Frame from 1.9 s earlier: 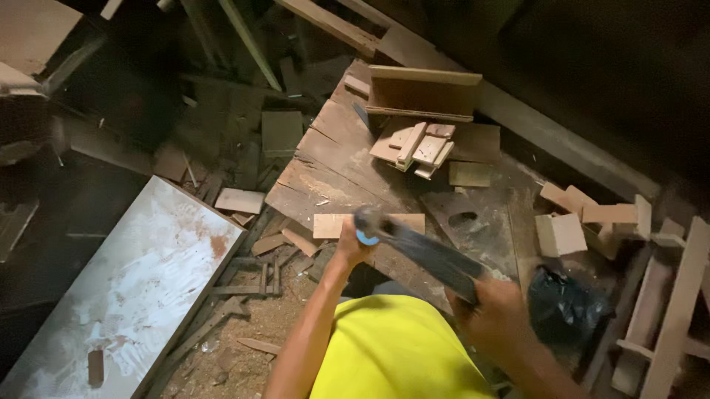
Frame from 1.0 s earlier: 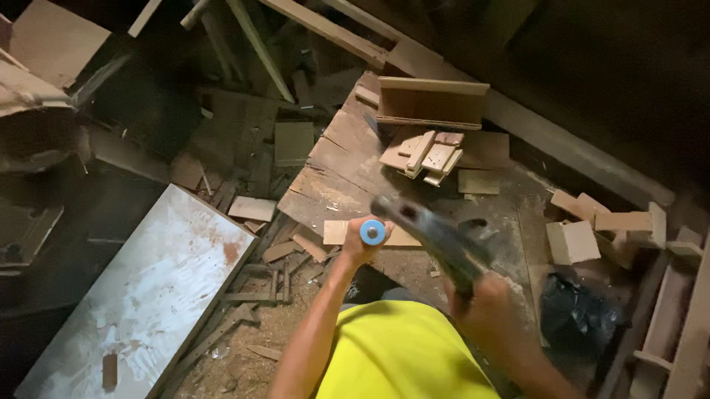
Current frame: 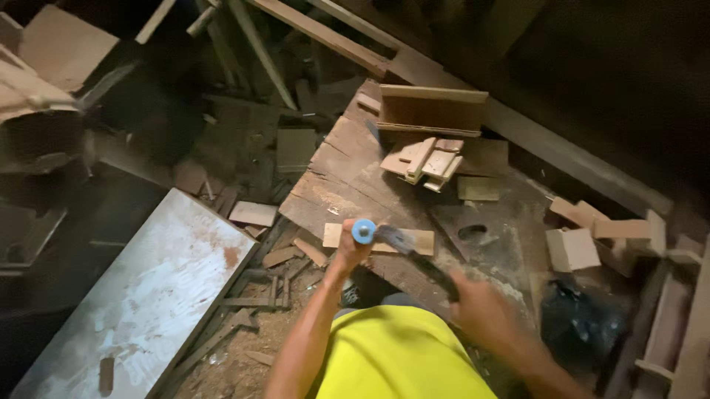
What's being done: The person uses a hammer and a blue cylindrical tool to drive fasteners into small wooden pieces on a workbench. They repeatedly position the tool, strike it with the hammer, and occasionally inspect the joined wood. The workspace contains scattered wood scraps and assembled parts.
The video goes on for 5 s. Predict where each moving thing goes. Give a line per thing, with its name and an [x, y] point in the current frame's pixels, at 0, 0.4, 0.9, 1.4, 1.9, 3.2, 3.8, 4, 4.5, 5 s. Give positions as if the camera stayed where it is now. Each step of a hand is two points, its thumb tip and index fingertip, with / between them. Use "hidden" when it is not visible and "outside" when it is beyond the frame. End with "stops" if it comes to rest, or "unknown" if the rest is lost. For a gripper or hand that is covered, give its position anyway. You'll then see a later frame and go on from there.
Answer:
black claw hammer: [422, 260] [410, 253] [413, 254] [413, 267] [420, 255] [434, 250] [436, 250] [446, 265] [446, 265] [434, 240]
blue-handled chisel: [364, 232] [360, 237] [363, 236] [370, 238] [362, 234] [307, 224] [309, 227] [309, 226] [317, 223] [335, 217]
left hand: [381, 228]/[371, 238] [385, 236]/[380, 234] [381, 240]/[383, 236] [387, 237]/[377, 242] [376, 239]/[371, 238] [273, 203]/[279, 188] [248, 229]/[282, 194] [248, 227]/[283, 193] [276, 206]/[296, 194] [353, 212]/[350, 210]
right hand: [455, 303]/[449, 278] [437, 288]/[440, 269] [445, 293]/[438, 251] [454, 296]/[446, 275] [461, 293]/[451, 270] [432, 273]/[441, 272] [427, 235]/[438, 236] [440, 206]/[433, 207] [444, 202]/[431, 202] [432, 256]/[442, 249]

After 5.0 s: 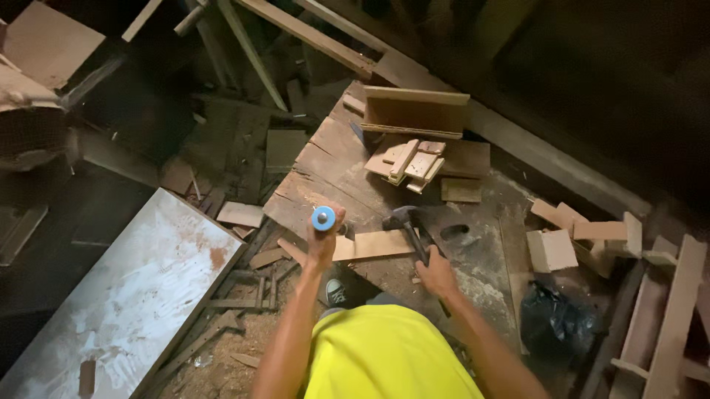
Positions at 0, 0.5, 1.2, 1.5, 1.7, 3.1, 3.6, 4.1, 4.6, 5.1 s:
black claw hammer: [419, 244] [418, 247] [418, 252] [418, 252] [417, 245] [437, 212] [408, 233] [414, 235] [440, 240] [440, 245]
blue-handled chisel: [324, 219] [355, 221] [349, 233] [354, 234] [358, 234] [356, 234] [357, 234] [367, 234] stops
left hand: [342, 215]/[339, 213] [375, 220]/[362, 227] [370, 226]/[363, 232] [374, 229]/[367, 234] [376, 231]/[369, 236] [371, 231]/[363, 236] [376, 232]/[367, 234] [383, 231]/[373, 235] [384, 230]/[372, 231] [380, 230]/[367, 236]
right hand: [419, 261]/[429, 255] [417, 267]/[420, 260] [417, 277]/[421, 280] [419, 277]/[420, 282] [422, 275]/[425, 276] [462, 279]/[470, 271] [435, 281]/[444, 284] [434, 276]/[436, 261] [437, 272]/[447, 285] [434, 272]/[445, 279]

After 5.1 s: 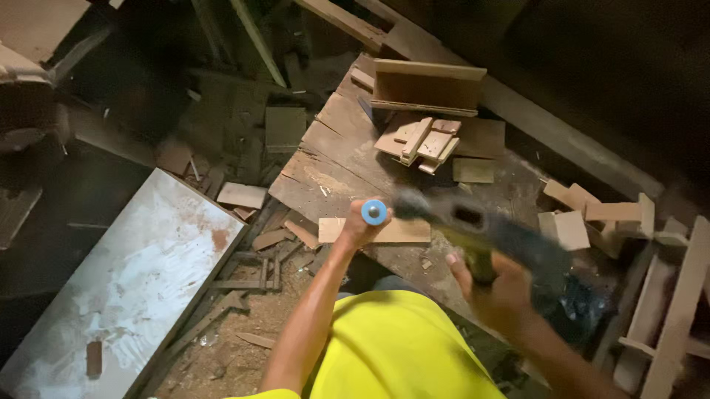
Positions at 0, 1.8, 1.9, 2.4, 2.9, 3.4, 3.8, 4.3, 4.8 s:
black claw hammer: [475, 235] [474, 241] [425, 238] [402, 257] [409, 249] [380, 244] [381, 250] [402, 258] [417, 236]
blue-handled chisel: [374, 213] [373, 223] [367, 226] [378, 219] [356, 217] [365, 226] [370, 236] [360, 219] [374, 226]
left hand: [392, 213]/[378, 219] [389, 227]/[383, 222] [389, 230]/[384, 227] [391, 223]/[380, 226] [379, 217]/[367, 222] [380, 220]/[375, 216] [385, 229]/[382, 223] [379, 220]/[369, 223] [386, 229]/[379, 225]
right hand: [455, 258]/[466, 264] [473, 262]/[465, 246] [462, 278]/[445, 249] [461, 290]/[450, 258] [476, 278]/[465, 254] [455, 277]/[445, 252] [463, 280]/[452, 253] [474, 308]/[457, 275] [462, 281]/[450, 253]

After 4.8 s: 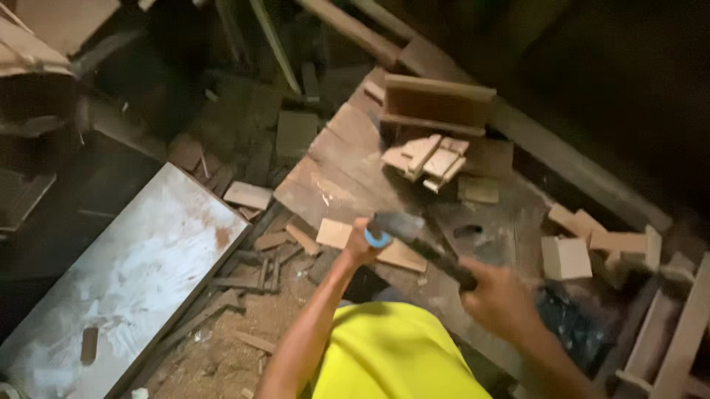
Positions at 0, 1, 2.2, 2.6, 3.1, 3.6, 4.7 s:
black claw hammer: [430, 252] [422, 208] stops
blue-handled chisel: [377, 236] [281, 214] [313, 252] [336, 286] [322, 260] [328, 271] [339, 290]
flat plywood strip: [373, 245] [370, 253] [358, 213] [370, 248] [352, 292] [353, 264] [367, 251]
left hand: [388, 240]/[382, 236] [254, 199]/[268, 205] [336, 242]/[335, 225] [346, 263]/[362, 238] [329, 293]/[372, 264] [354, 271]/[378, 255] [396, 273]/[404, 273]
right hand: [463, 297]/[452, 268] [421, 242]/[426, 227] [423, 245]/[427, 210] [453, 269]/[452, 238] [440, 281]/[448, 262] [417, 284]/[430, 268] [422, 261]/[459, 265]

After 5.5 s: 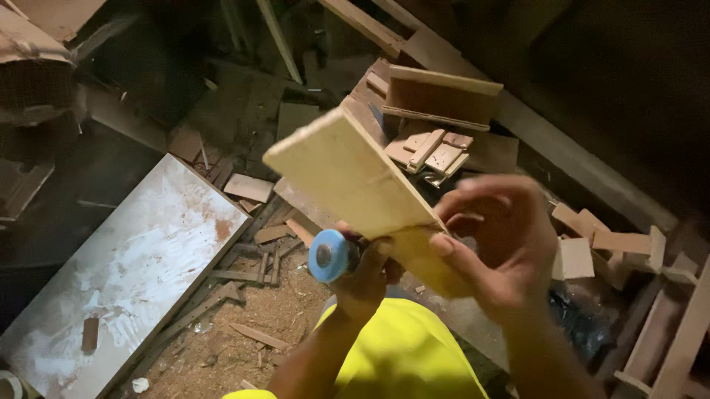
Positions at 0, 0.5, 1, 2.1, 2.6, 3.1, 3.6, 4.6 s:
blue-handled chisel: [331, 256] [330, 260] [329, 267] [315, 249] [287, 246] [331, 225] [338, 214] [333, 190]
flat plywood strip: [372, 205] [376, 205] [369, 208] [333, 193] [371, 214] [376, 236] [373, 224] [369, 216]
left hand: [385, 240]/[377, 241] [383, 242]/[370, 237] [382, 246]/[361, 243] [361, 229]/[345, 221] [319, 230]/[319, 232] [357, 213]/[354, 227] [361, 203]/[357, 217] [353, 176]/[349, 192]
right hand: [436, 243]/[447, 213] [430, 247]/[428, 226] [425, 227]/[436, 202] [413, 236]/[410, 202] [391, 231]/[388, 218] [384, 244]/[379, 233] [384, 233]/[375, 220] [441, 222]/[451, 204]

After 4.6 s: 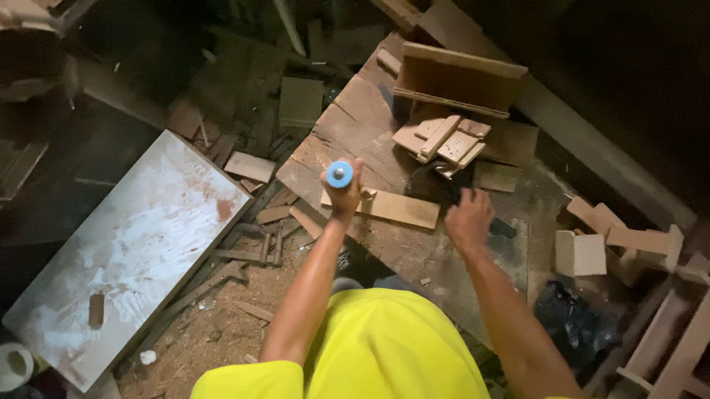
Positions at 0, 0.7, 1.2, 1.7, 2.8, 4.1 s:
black claw hammer: [455, 196] [434, 208] [443, 206] [430, 221] [474, 188] [448, 238]
blue-handled chisel: [339, 175] [328, 168] [344, 166] [360, 171] [376, 175] [377, 167]
left hand: [361, 161]/[356, 178] [348, 151]/[348, 169] [362, 155]/[357, 171] [383, 163]/[370, 173] [397, 175]/[383, 174] [399, 176]/[391, 151]
right hand: [450, 208]/[462, 190] [444, 235]/[453, 234] [447, 231]/[458, 230] [433, 249]/[446, 247] [462, 235]/[476, 224] [434, 233]/[434, 236]

